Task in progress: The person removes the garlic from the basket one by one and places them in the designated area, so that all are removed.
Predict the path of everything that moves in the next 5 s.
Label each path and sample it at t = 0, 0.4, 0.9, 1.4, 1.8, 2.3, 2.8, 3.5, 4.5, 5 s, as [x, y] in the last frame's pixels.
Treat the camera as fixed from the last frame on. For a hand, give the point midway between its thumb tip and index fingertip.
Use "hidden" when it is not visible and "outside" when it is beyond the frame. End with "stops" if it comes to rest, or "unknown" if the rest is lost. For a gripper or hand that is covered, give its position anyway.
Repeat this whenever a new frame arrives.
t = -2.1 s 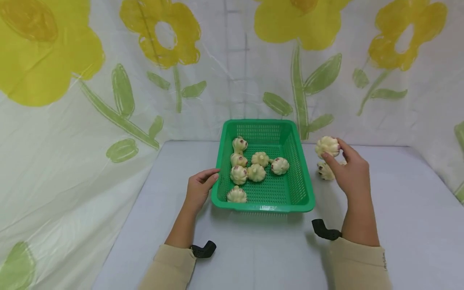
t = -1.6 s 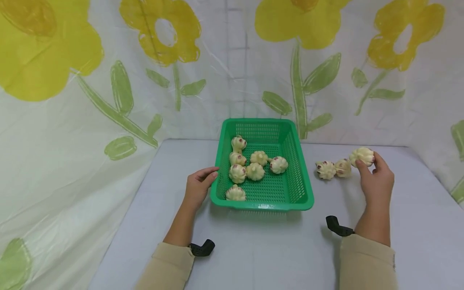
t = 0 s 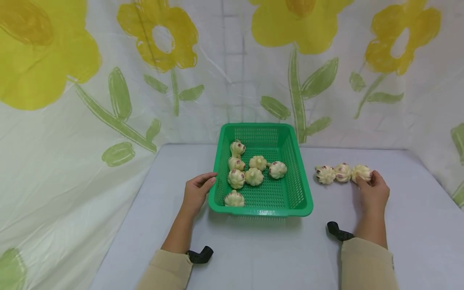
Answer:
white garlic bulb: [234, 200] [234, 200] [234, 200] [234, 200] [234, 200] [234, 200] [232, 200] [239, 198] [238, 195] [236, 190]
right hand: [365, 174] [364, 175] [364, 160] [322, 143] [251, 164] [228, 188] [226, 196] [230, 198] [231, 192] [229, 188]

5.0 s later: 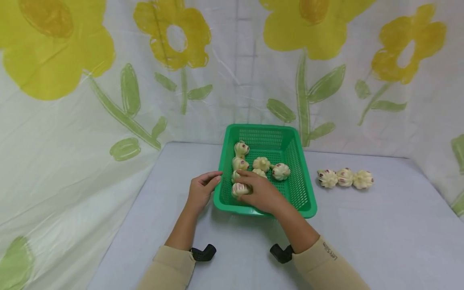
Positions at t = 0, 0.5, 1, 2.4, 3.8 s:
white garlic bulb: [241, 190] [242, 182] [243, 180] [264, 170] [390, 187]
right hand: [234, 187] [235, 181] [236, 178] [259, 167] [390, 182]

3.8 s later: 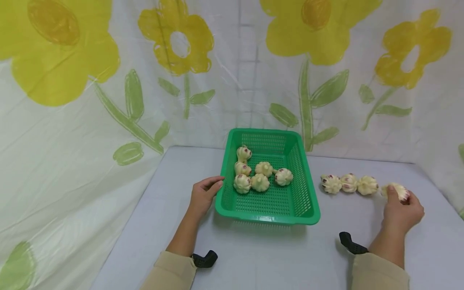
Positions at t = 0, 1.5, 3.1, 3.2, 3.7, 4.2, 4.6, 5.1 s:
right hand: [396, 188] [391, 191] [367, 160] [355, 158] [294, 165] [284, 173] [278, 177] [277, 177]

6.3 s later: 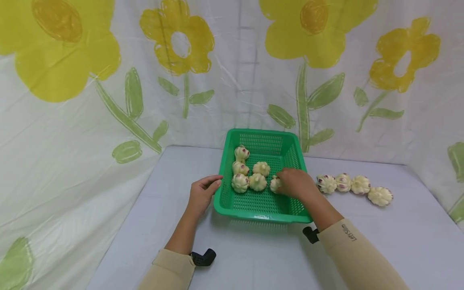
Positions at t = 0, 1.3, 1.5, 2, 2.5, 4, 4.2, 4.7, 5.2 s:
white garlic bulb: [277, 185] [276, 185] [275, 184] [273, 181] [273, 176] [279, 165] [280, 164] [285, 163] [289, 162]
right hand: [273, 184] [272, 185] [272, 185] [270, 181] [270, 175] [274, 163] [276, 163] [282, 161] [286, 160]

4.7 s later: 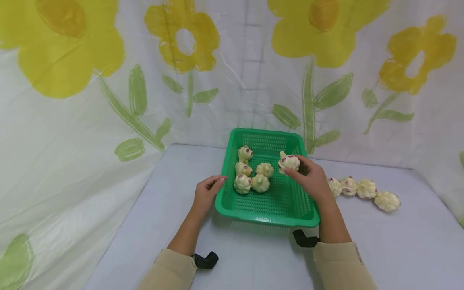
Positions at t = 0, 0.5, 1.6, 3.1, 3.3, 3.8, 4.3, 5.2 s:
white garlic bulb: [289, 164] [293, 163] [339, 174] [341, 204] [339, 204] [333, 204] stops
right hand: [286, 163] [290, 161] [336, 172] [336, 198] [335, 197] [330, 198] [329, 198] [332, 191]

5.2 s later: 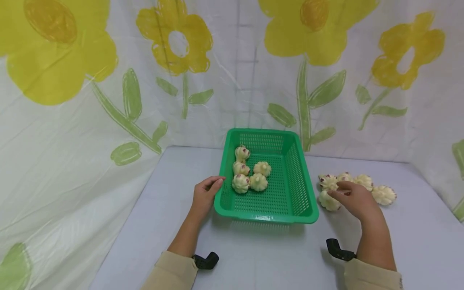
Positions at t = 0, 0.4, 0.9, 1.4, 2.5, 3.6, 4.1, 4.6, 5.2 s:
white garlic bulb: [241, 183] [241, 183] [241, 183] [241, 183] [239, 186] [240, 196] [240, 196] [240, 195] [237, 187]
right hand: [329, 187] [306, 174] [269, 182] [236, 167] [232, 184] [235, 194] [235, 198] [236, 198] [232, 190]

